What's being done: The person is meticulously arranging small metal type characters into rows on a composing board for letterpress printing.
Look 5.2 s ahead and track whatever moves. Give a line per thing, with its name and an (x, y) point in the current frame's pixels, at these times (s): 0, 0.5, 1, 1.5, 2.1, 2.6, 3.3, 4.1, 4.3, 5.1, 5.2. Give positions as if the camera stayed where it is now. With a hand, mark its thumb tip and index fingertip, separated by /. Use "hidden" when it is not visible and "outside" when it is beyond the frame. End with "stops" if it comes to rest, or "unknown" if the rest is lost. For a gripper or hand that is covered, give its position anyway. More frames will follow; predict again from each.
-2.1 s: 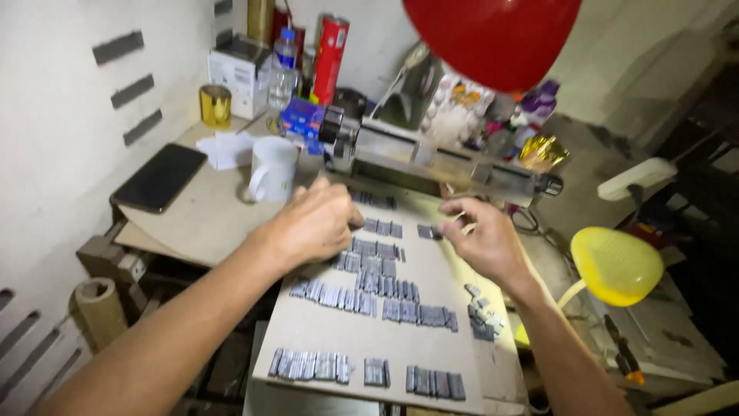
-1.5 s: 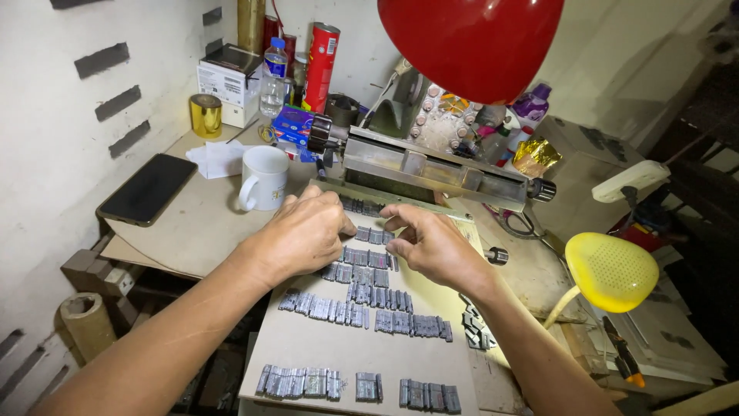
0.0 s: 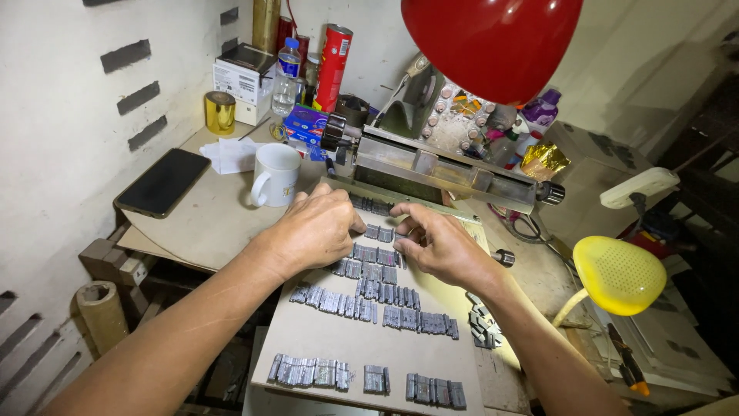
small block of metal type: (400, 236) (419, 305) (356, 334) (345, 341) (340, 344) stops
left hand: (332, 226)/(363, 232) (331, 226)/(349, 250) (334, 234)/(365, 239) (332, 233)/(367, 230) (334, 224)/(364, 234) (331, 225)/(362, 233) (325, 241)/(346, 253) (321, 246)/(338, 257) stops
right hand: (399, 247)/(391, 213) (420, 322)/(408, 269) (348, 352)/(334, 318) (355, 343)/(344, 327) (431, 245)/(425, 224) (415, 241)/(406, 232) (395, 249)/(396, 246) stops

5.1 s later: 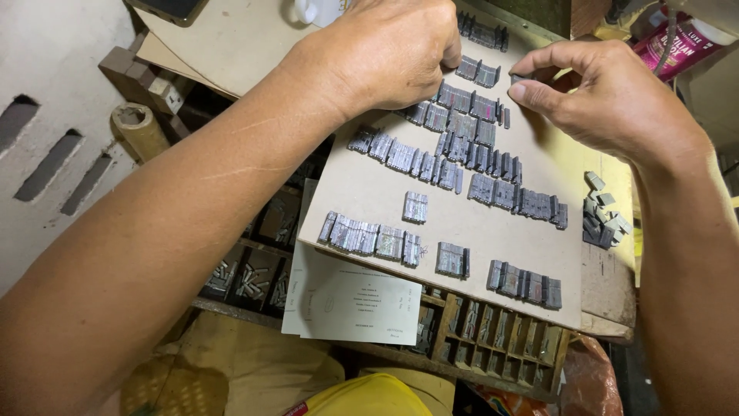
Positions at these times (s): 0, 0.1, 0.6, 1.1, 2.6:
left hand: (406, 69)/(419, 87) (408, 67)/(425, 89) (402, 64)/(417, 83) (433, 65)/(457, 64) (194, 245)/(210, 232)
right hand: (511, 91)/(511, 84) (513, 93)/(512, 85) (520, 94)/(523, 90) (527, 97)/(521, 89) (508, 233)/(496, 222)

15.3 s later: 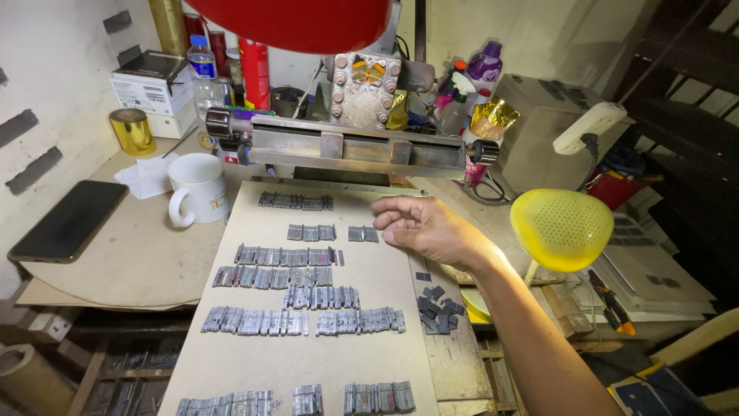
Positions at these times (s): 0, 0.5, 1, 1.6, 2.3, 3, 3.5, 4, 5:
short group of metal type: (363, 235) (363, 235) (363, 235) (363, 235) (363, 235) (351, 233) (339, 238) stops
right hand: (385, 238)/(373, 208) (387, 238)/(374, 207) (380, 241)/(368, 217) (383, 240)/(373, 211) (383, 233)/(368, 210) (352, 241)/(343, 222) (332, 244)/(331, 235) (367, 272)/(344, 254) (365, 271)/(340, 242)

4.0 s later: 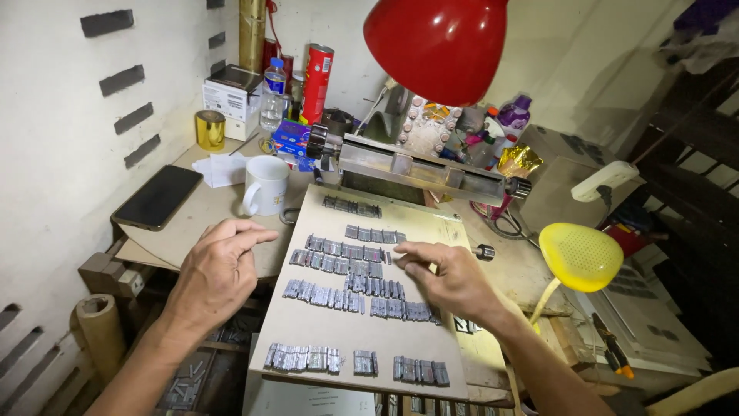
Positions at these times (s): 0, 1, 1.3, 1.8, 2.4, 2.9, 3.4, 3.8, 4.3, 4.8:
short group of metal type: (394, 237) (394, 237) (394, 237) (394, 237) (414, 240) (422, 246) stops
row of metal type: (367, 235) (367, 235) (367, 235) (367, 235) (387, 237) (397, 244) (389, 241) stops
left hand: (243, 248)/(276, 236) (262, 251)/(301, 246) (262, 252)/(301, 246) (301, 221)/(330, 231) (342, 225)/(367, 242) (353, 228)/(375, 243) (254, 221)/(291, 234) (261, 241)/(298, 247) (260, 245)/(298, 250) (254, 243)/(290, 246)
right hand: (410, 267)/(393, 249) (410, 265)/(390, 239) (411, 261)/(395, 235) (422, 246)/(411, 221) (424, 250)/(410, 222) (435, 255)/(423, 226) (439, 246)/(431, 218) (395, 262)/(383, 241) (384, 256)/(376, 243) (377, 256)/(369, 245)

